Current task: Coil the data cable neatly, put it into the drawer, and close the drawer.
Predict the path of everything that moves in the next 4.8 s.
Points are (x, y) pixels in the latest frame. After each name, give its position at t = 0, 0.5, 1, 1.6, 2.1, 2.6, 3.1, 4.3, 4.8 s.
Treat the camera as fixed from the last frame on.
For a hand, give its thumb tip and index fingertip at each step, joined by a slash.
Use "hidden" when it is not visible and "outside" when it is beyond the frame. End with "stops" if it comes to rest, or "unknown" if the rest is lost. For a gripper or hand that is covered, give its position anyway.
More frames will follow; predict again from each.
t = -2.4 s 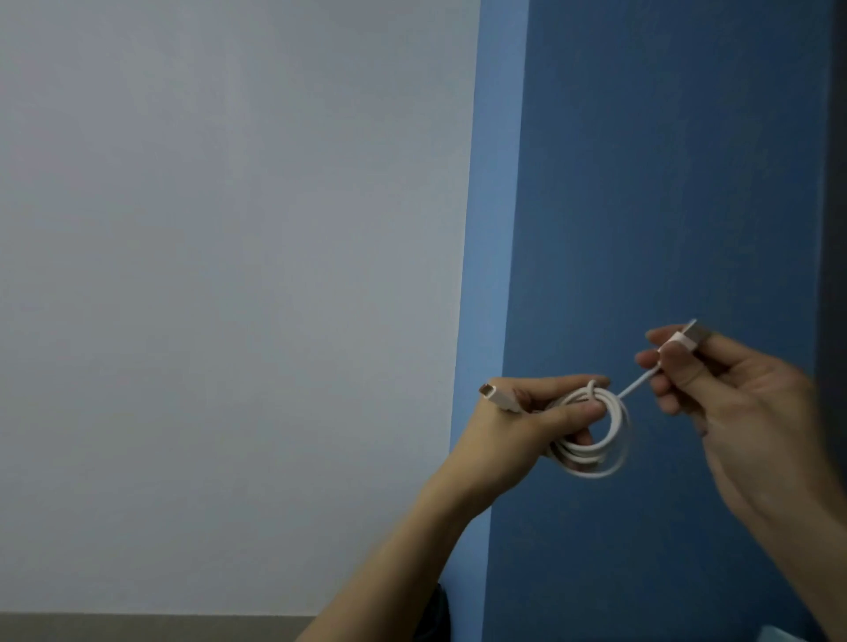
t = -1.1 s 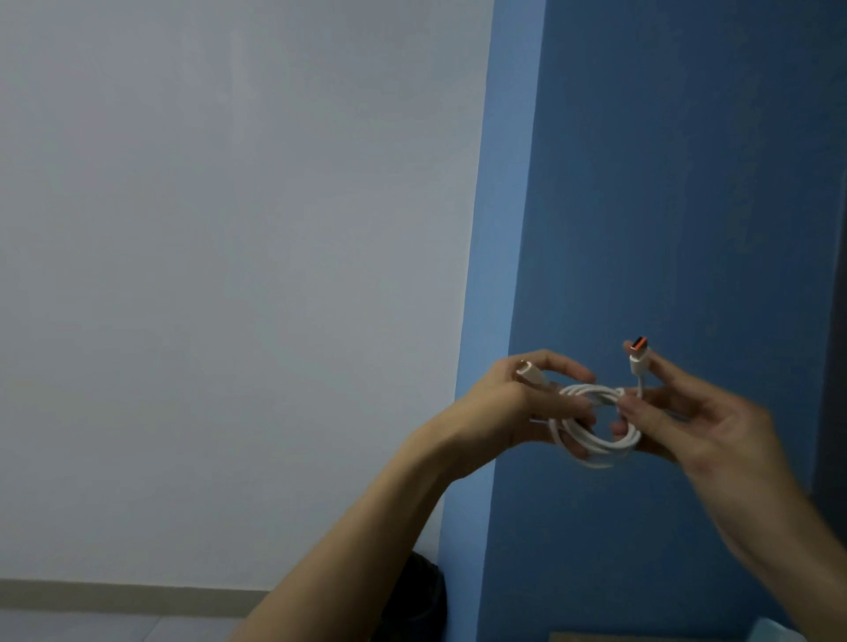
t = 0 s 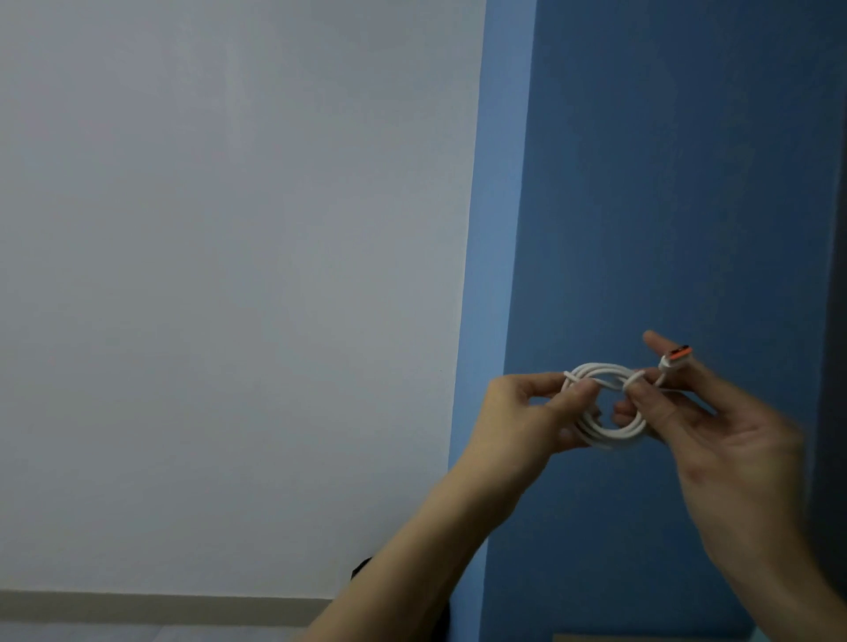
white USB cable: (605, 401) (598, 398) (590, 405) (587, 407) (610, 413) (580, 397) (584, 390) (604, 429) (607, 439)
left hand: (589, 378)/(602, 394) (595, 421)/(607, 357) (571, 351)/(581, 376) (572, 348)/(575, 372) (599, 370)/(596, 379) (539, 360)/(567, 371) (553, 365)/(573, 363) (565, 388)/(584, 424) (592, 399)/(609, 436)
right hand: (641, 386)/(638, 353) (630, 384)/(621, 351) (613, 388)/(605, 363) (596, 400)/(588, 365) (581, 395)/(579, 426) (628, 398)/(634, 364) (618, 385)/(592, 355) (605, 418)/(611, 377) (614, 424)/(611, 396)

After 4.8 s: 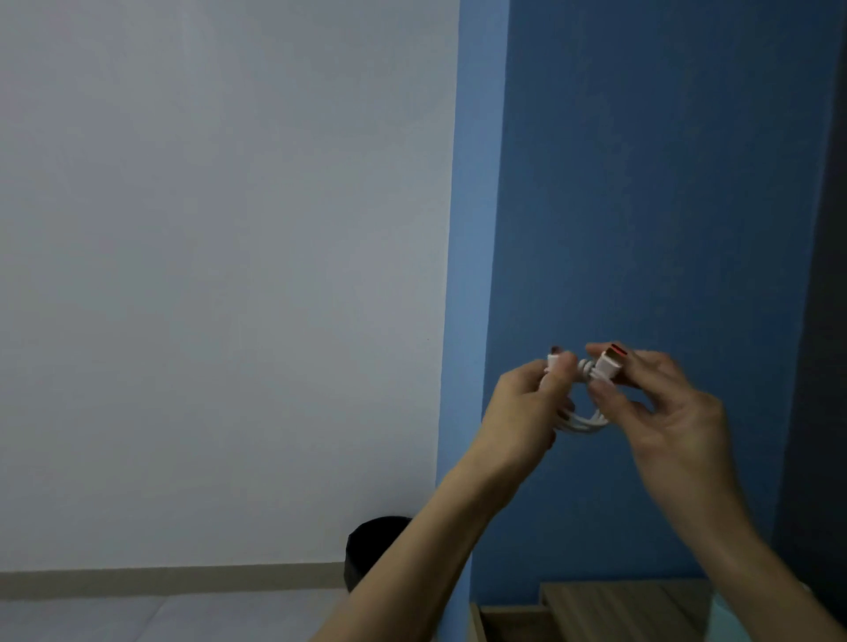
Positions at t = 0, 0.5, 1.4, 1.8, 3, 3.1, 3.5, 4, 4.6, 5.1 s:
white USB cable: (584, 393) (593, 410) (588, 422) (580, 433) outside outside outside outside outside outside
left hand: (569, 354)/(586, 391) (609, 373)/(614, 389) (573, 390)/(589, 410) (559, 375)/(562, 418) (539, 607)/(545, 612) (541, 608)/(549, 618) (549, 614)/(566, 634) outside outside outside
right hand: (591, 378)/(587, 348) (638, 357)/(616, 350) (595, 402)/(599, 371) (588, 405)/(569, 377) (564, 616)/(552, 605) (558, 615)/(554, 606) (550, 631)/(543, 611) outside outside outside

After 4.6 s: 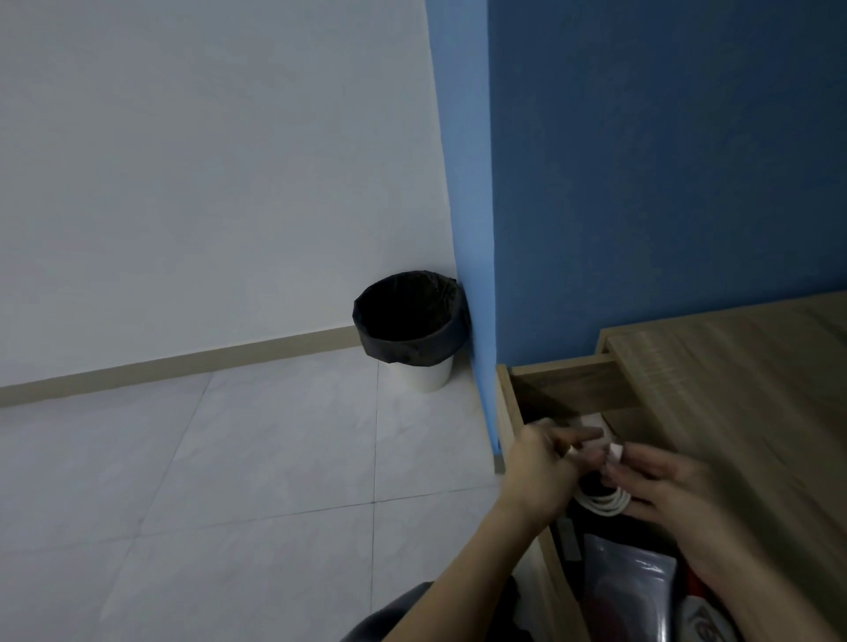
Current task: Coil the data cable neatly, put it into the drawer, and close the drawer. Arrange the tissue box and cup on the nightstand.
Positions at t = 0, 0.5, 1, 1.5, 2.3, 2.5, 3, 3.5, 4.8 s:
white USB cable: (601, 482) (597, 453) (567, 446) (549, 439) (568, 431) (568, 431) (568, 431) hidden hidden
wooden nightstand drawer: (596, 516) (596, 516) (594, 506) (595, 495) (617, 515) (617, 525) (604, 496) (607, 479) hidden
left hand: (595, 448)/(594, 431) (566, 441)/(565, 417) (544, 441)/(519, 387) (529, 447)/(520, 392) (558, 421)/(538, 382) (572, 402)/(554, 381) (605, 387)/(579, 379) (650, 383)/(621, 365) outside
right hand: (603, 464)/(596, 447) (595, 438)/(599, 415) (565, 431)/(569, 422) (552, 442)/(556, 421) (712, 448)/(720, 430) (783, 463)/(756, 457) (799, 463)/(755, 433) (792, 457)/(748, 444) outside

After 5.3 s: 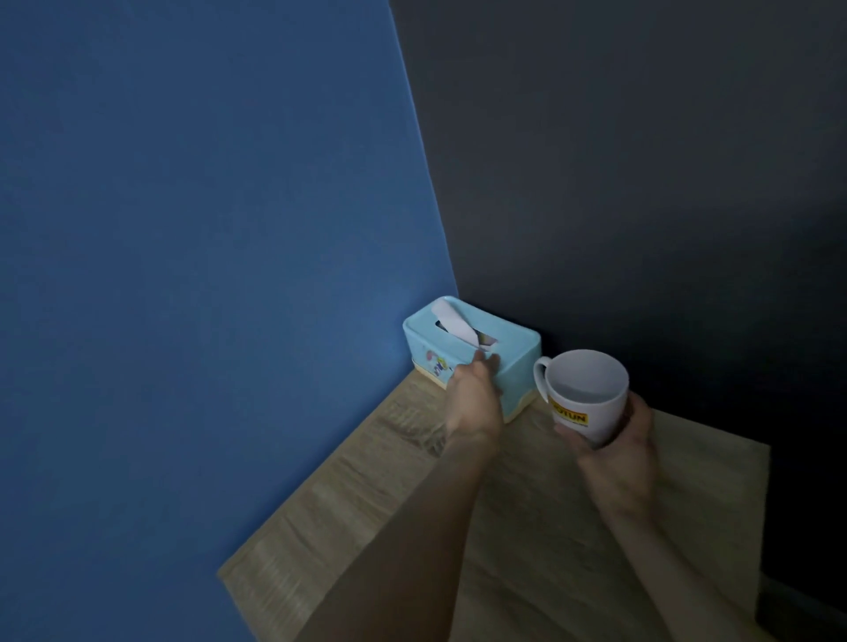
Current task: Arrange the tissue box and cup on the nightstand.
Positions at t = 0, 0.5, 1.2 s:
white mug with yellow logo: (585, 394) (592, 385) (601, 383)
left hand: (490, 383)/(493, 354) (514, 372)/(507, 347) (499, 381)/(485, 332)
right hand: (557, 430)/(622, 388) (570, 417)/(630, 381) (566, 417)/(632, 387)

